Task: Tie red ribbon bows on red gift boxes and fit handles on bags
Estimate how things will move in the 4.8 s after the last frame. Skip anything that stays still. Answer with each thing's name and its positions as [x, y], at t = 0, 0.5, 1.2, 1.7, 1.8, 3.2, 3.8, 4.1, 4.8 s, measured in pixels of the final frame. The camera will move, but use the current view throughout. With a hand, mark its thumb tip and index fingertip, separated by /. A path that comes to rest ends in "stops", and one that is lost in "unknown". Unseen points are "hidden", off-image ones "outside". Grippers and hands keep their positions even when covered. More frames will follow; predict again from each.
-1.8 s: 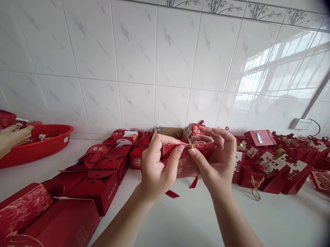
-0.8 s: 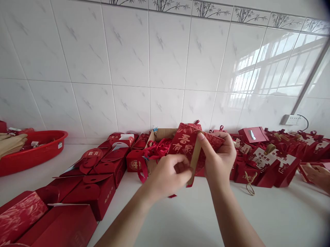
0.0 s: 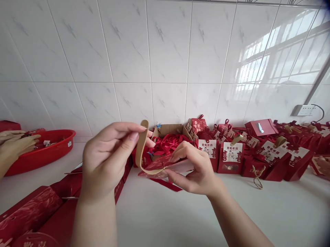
red gift bag with gold lettering: [162, 168] [178, 163] [185, 162] [182, 155] [182, 154] [182, 146] [185, 145] [189, 144] [176, 188]
gold strap handle: [140, 154] [155, 150] [159, 157] [167, 167] [169, 172] [183, 184] [180, 184] [182, 180] [177, 148]
left hand: [142, 134]/[145, 132] [171, 146]/[176, 147] [176, 156]/[180, 157] [173, 170]/[178, 157] [175, 171]/[179, 161] [179, 165]/[191, 161] [181, 168]/[192, 170] [185, 166]/[190, 171] [181, 147]/[181, 144]
right hand: [167, 171]/[174, 168] [179, 164]/[187, 160] [181, 163]/[190, 157] [184, 166]/[197, 162] [184, 167]/[198, 164] [192, 163]/[194, 169] [196, 168]/[197, 176] [195, 166]/[198, 173] [182, 168]/[178, 153]

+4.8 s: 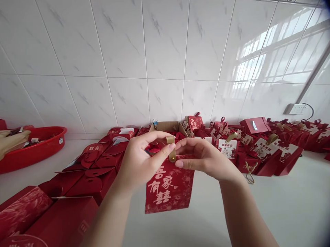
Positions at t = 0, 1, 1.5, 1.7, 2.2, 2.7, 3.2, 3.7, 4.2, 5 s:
red gift bag with gold lettering: [170, 187] [173, 180] [207, 179] [185, 183] [209, 185] [160, 182] [193, 193] [189, 190] [163, 195] [190, 173]
gold strap handle: [171, 146] [177, 153] [202, 150] [182, 154] [206, 154] [184, 161] [181, 164] [183, 164] [187, 165] [193, 154]
left hand: [176, 145]/[175, 142] [163, 139]/[164, 137] [159, 138]/[160, 139] [162, 141]/[162, 139] [163, 140]/[165, 140] [161, 140]/[165, 140] [161, 141]/[165, 139] stops
right hand: [176, 166]/[173, 151] [178, 151]/[177, 144] [201, 145]/[201, 140] [184, 150]/[180, 142] [209, 148]/[204, 135] [191, 154]/[184, 156] [186, 156]/[175, 160] [187, 157]/[179, 161] [196, 158]/[190, 160] [195, 151]/[196, 153]

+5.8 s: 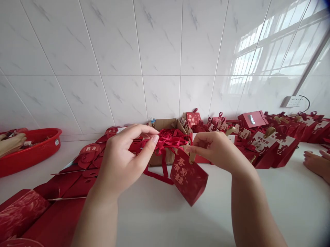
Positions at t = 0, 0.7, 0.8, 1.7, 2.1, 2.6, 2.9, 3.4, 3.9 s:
red gift bag with gold lettering: [189, 177] [184, 183] [183, 186] [188, 187] [185, 189] [180, 184] [181, 192] [186, 183] [182, 182]
gold strap handle: [192, 155] [186, 154] [189, 156] [190, 159] [187, 157] [184, 158] [183, 157] [187, 156] [186, 154]
left hand: [155, 138]/[158, 137] [158, 139]/[161, 139] [158, 139]/[161, 139] [158, 139]/[161, 139] [158, 139]/[160, 139] [158, 140]/[160, 140] [157, 140]/[160, 140] [155, 139]/[158, 139] [172, 163]/[173, 156]
right hand: [190, 148]/[200, 155] [193, 148]/[183, 151] [192, 150]/[184, 153] [185, 148]/[199, 155] [182, 152]/[191, 159] [191, 150]/[179, 155] [189, 153]/[175, 152] [190, 150]/[183, 152] [189, 145]/[185, 150]

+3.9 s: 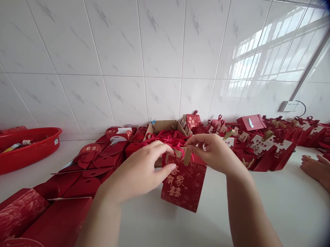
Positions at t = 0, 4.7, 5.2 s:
red gift bag with gold lettering: [184, 183] [214, 165] [214, 165]
gold strap handle: [188, 155] [208, 148] [208, 148]
red satin ribbon: hidden [234, 118] [236, 185]
right hand: [191, 147]/[186, 151] [253, 115]/[246, 109] [207, 137]/[196, 131]

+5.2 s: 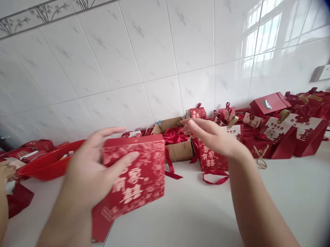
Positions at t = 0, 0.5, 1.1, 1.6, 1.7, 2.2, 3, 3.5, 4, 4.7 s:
red gift bag with gold lettering: [134, 175] [169, 178] [173, 196] stops
cardboard box of red ribbons: [173, 140] [173, 140] [165, 139] stops
left hand: [143, 154]/[132, 134] [171, 159]/[169, 142] [168, 157]/[167, 157] [168, 174]/[169, 177] stops
right hand: [187, 130]/[181, 126] [182, 161]/[181, 161] [175, 150]/[181, 158] [174, 149]/[174, 153] [170, 147]/[170, 142] [169, 162]/[172, 161] [173, 132]/[173, 129] [178, 129]/[178, 121] [181, 132]/[182, 127] [181, 129]/[183, 126]

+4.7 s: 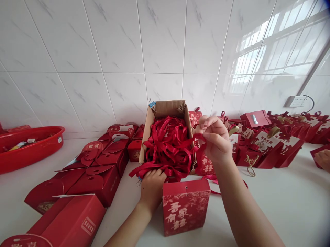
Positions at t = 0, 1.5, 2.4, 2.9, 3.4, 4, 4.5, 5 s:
cardboard box of red ribbons: [167, 141] [167, 140] [166, 139] [170, 139] [175, 131] stops
dark red strap handle with gold stud: hidden hidden [178, 135] [248, 116] [217, 142] [206, 151] [195, 155] [201, 163]
left hand: [167, 178]/[168, 179] [165, 179]/[167, 180] [165, 175]/[167, 176] [164, 155]/[164, 152] unknown
right hand: [202, 131]/[205, 127] [172, 158]/[176, 158] [176, 138]/[177, 135] [266, 103]/[256, 101] [213, 154]/[222, 144] [197, 158]/[204, 158] [196, 158]/[199, 159] [199, 165]/[201, 169]

